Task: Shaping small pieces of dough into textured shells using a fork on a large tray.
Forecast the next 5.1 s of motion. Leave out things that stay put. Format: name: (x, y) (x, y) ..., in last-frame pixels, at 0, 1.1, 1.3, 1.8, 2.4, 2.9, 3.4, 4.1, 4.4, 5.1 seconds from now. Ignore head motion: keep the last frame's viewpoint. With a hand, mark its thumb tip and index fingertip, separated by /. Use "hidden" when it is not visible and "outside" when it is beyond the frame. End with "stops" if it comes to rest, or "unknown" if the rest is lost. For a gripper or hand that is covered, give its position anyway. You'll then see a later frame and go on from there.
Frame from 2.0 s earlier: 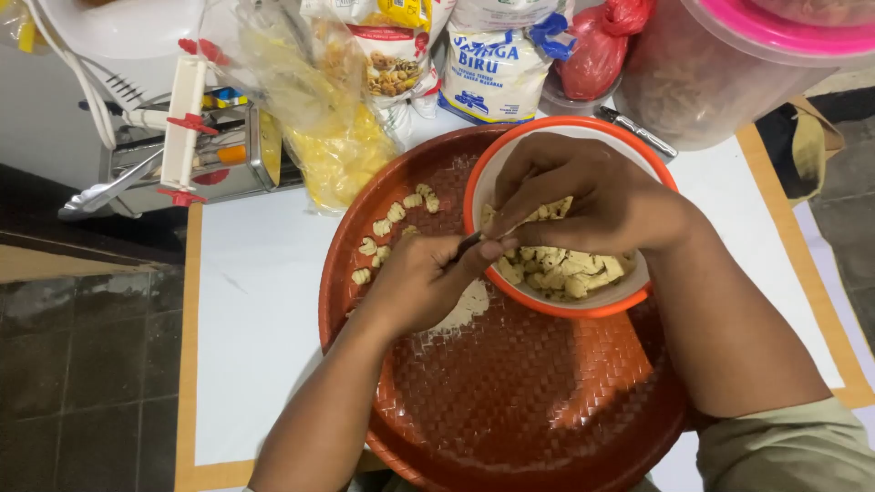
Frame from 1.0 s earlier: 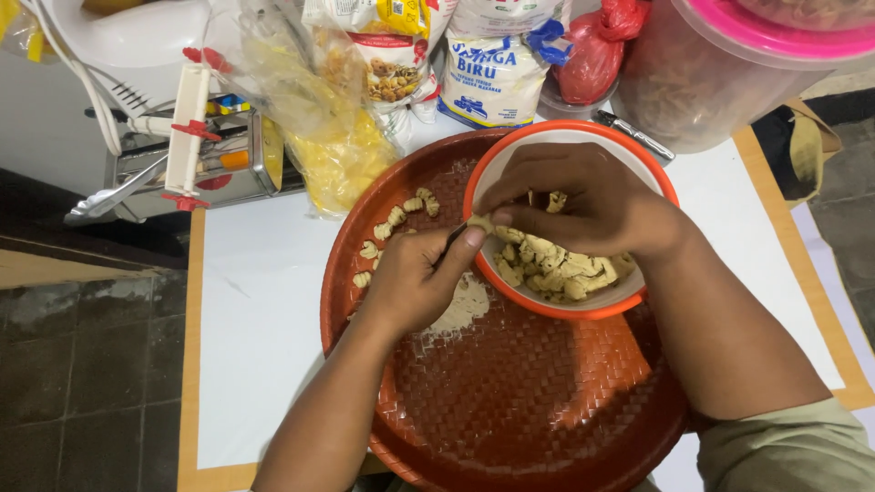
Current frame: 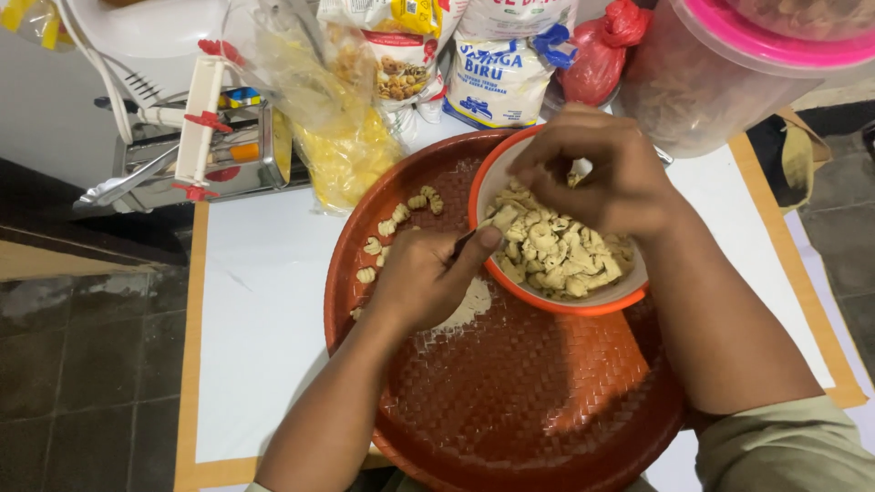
metal fork: (462, 242) (460, 250) (466, 247) (483, 237) (470, 248) (482, 247) (477, 245) (473, 249) (471, 249) (490, 252)
small piece of dough: (500, 219) hidden hidden (501, 232) (514, 227) (518, 232) (499, 234) (515, 224) (511, 218) (531, 230)
left hand: (494, 231)/(440, 276) (484, 235)/(515, 253) (498, 242)/(490, 283) (488, 238)/(450, 291) (505, 229)/(462, 299) (507, 239)/(466, 298) (493, 227)/(455, 284) (504, 229)/(472, 300) (493, 241)/(472, 283) (512, 252)/(472, 302)
right hand: (520, 171)/(516, 177) (510, 249)/(496, 237) (506, 246)/(488, 234) (508, 225)/(506, 226) (507, 249)/(491, 232) (523, 245)/(506, 227) (516, 238)/(513, 223) (504, 251)/(490, 235) (509, 239)/(491, 213) (523, 254)/(512, 236)

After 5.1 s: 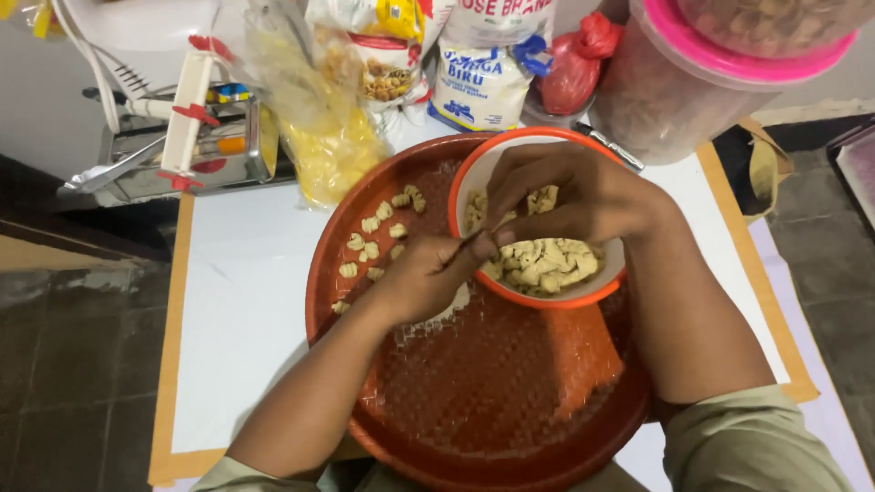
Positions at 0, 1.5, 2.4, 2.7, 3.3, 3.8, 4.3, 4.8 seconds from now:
metal fork: (466, 243) (447, 207) (457, 243) (453, 216) (446, 204) (437, 195) (456, 201) (457, 220)
small piece of dough: (503, 221) hidden (486, 226) (476, 186) (451, 175) (436, 182) (458, 186) (455, 185)
left hand: (486, 243)/(448, 291) (444, 204)/(451, 256) (487, 239)/(450, 288) (461, 215)/(448, 260) (447, 213)/(464, 223) (439, 218)/(455, 231) (452, 204)/(466, 267) (435, 186)/(453, 252)
right hand: (494, 243)/(484, 225) (453, 199)/(452, 179) (515, 225)/(505, 217) (496, 192)/(473, 164) (435, 147)/(402, 204) (426, 173)/(405, 230) (466, 161)/(456, 221) (456, 161)/(447, 229)

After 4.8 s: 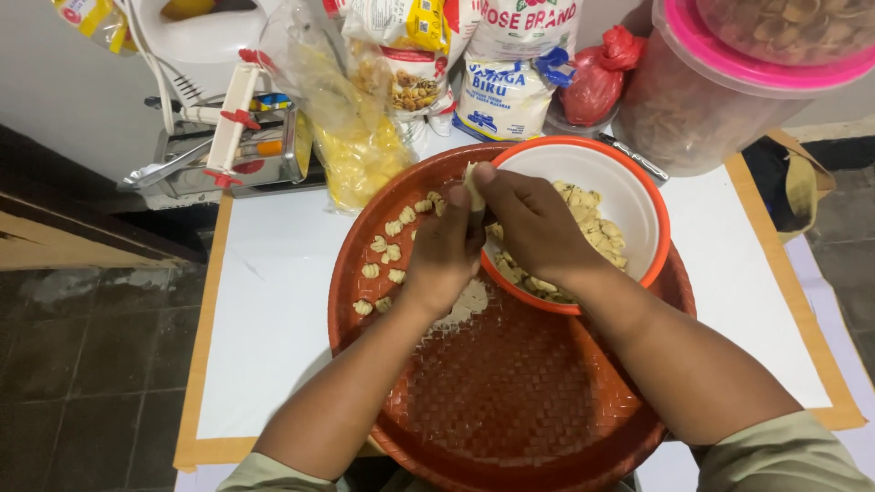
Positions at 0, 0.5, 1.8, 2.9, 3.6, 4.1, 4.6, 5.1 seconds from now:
metal fork: (474, 221) (462, 226) (467, 218) (489, 244) (484, 246) (494, 257) stops
small piece of dough: (473, 186) (464, 178) (473, 183) (509, 223) (503, 214) (512, 227) (520, 228) (530, 227)
left hand: (454, 188)/(470, 253) (446, 182)/(467, 253) (448, 203)/(487, 250) (479, 229)/(486, 280) (474, 218)/(484, 282) (485, 231)/(489, 293) (490, 233)/(487, 289) (495, 238)/(486, 291)
right hand: (473, 162)/(464, 229) (478, 190)/(443, 177) (510, 137)/(461, 162) (521, 192)/(526, 208) (528, 226)/(500, 187) (526, 220)/(500, 207) (502, 260)/(490, 234) (510, 254)/(504, 242)

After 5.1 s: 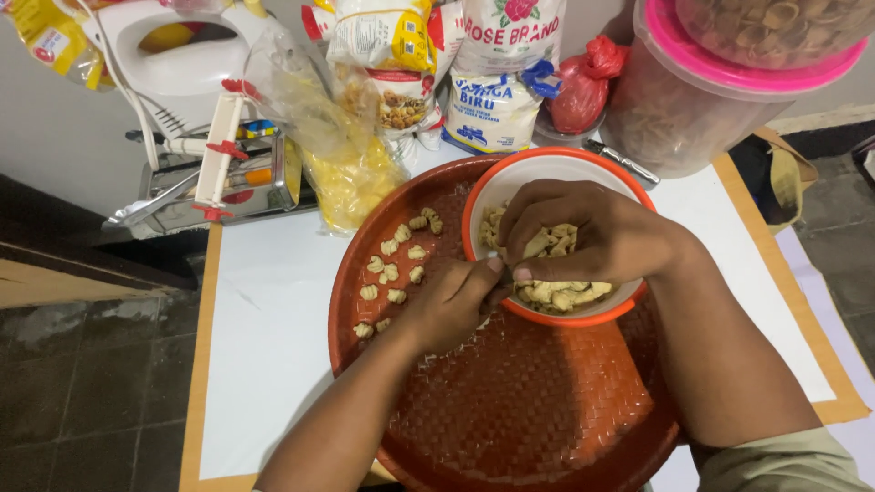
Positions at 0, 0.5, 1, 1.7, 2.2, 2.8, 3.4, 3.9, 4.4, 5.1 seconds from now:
metal fork: (498, 280) (500, 275) (461, 252) (453, 228) (452, 226) (448, 227) (438, 226) (426, 224) (440, 229) (447, 226)
small piece of dough: (530, 246) (524, 247) (470, 226) (457, 188) (453, 192) (449, 191) (433, 182) (418, 175) (436, 202) (446, 202)
left hand: (495, 257)/(489, 310) (490, 245)/(496, 302) (459, 230)/(477, 260) (441, 222)/(472, 248) (450, 221)/(471, 241) (455, 232)/(467, 206) (449, 221)/(458, 187) (407, 209)/(431, 251) (433, 221)/(444, 269) (450, 227)/(465, 260)
right hand: (513, 276)/(507, 265) (511, 272)/(503, 255) (473, 243)/(450, 210) (499, 229)/(480, 173) (479, 240)/(464, 182) (440, 258)/(455, 175) (430, 262)/(443, 180) (429, 281)/(443, 196) (447, 274)/(450, 185) (434, 288)/(451, 184)

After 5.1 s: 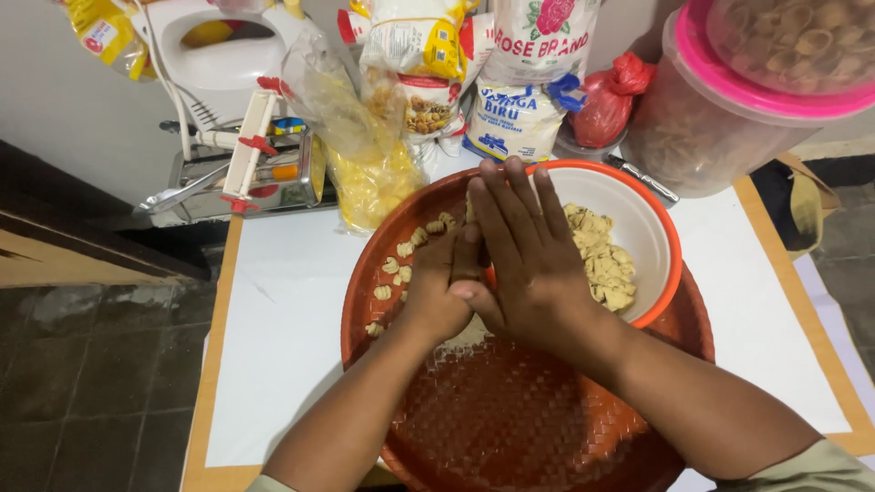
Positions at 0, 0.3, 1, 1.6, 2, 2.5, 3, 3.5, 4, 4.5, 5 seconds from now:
metal fork: (468, 230) (464, 233) (468, 233) (469, 231) (463, 234) (458, 236) (468, 236) (457, 238) (472, 242) (473, 244) (466, 250)
small piece of dough: (470, 206) (468, 195) (474, 203) (475, 200) (469, 202) (461, 203) (477, 201) (463, 208) (477, 218) (477, 223) (469, 218)
left hand: (472, 230)/(483, 264) (461, 211)/(463, 264) (470, 225)/(489, 261) (460, 219)/(492, 256) (459, 225)/(486, 262) (451, 223)/(477, 258) (461, 226)/(487, 268) (450, 228)/(475, 269) (464, 231)/(486, 275) (465, 235)/(490, 277) (451, 242)/(485, 278)
right hand: (455, 290)/(477, 189) (470, 261)/(475, 184) (504, 221)/(500, 204) (496, 235)/(486, 222) (513, 233)/(485, 219) (516, 240)/(480, 234) (512, 232)/(473, 215) (514, 235)/(470, 211) (522, 224)/(476, 194) (524, 228)/(465, 197) (514, 250)/(474, 242)

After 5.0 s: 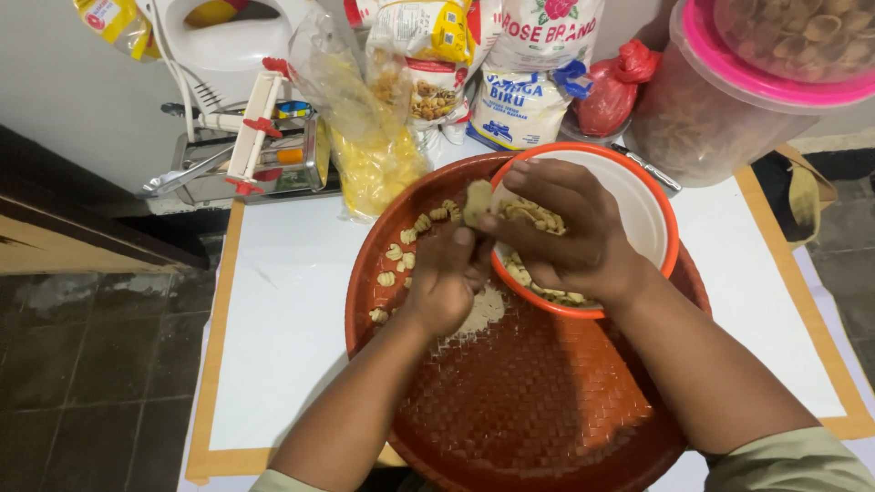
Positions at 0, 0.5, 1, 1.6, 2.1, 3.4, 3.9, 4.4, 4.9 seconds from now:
metal fork: (473, 235) (464, 229) (469, 226) (474, 234) (473, 231) (462, 228) (458, 225) (453, 202) (463, 197)
small piece of dough: (477, 202) (469, 194) (473, 189) (478, 212) (479, 201) (468, 181) (461, 180) (456, 154) (470, 150)
left hand: (458, 227)/(492, 263) (456, 218)/(483, 255) (460, 213)/(488, 249) (471, 224)/(488, 255) (476, 221)/(476, 257) (455, 209)/(476, 217) (450, 212)/(466, 222) (455, 210)/(472, 181) (456, 210)/(469, 191)
right hand: (523, 233)/(483, 225) (517, 241)/(478, 226) (525, 212)/(483, 207) (518, 217)/(465, 196) (533, 207)/(483, 182) (537, 253)/(477, 219) (514, 223)/(468, 231) (527, 221)/(485, 219) (547, 205)/(514, 192)

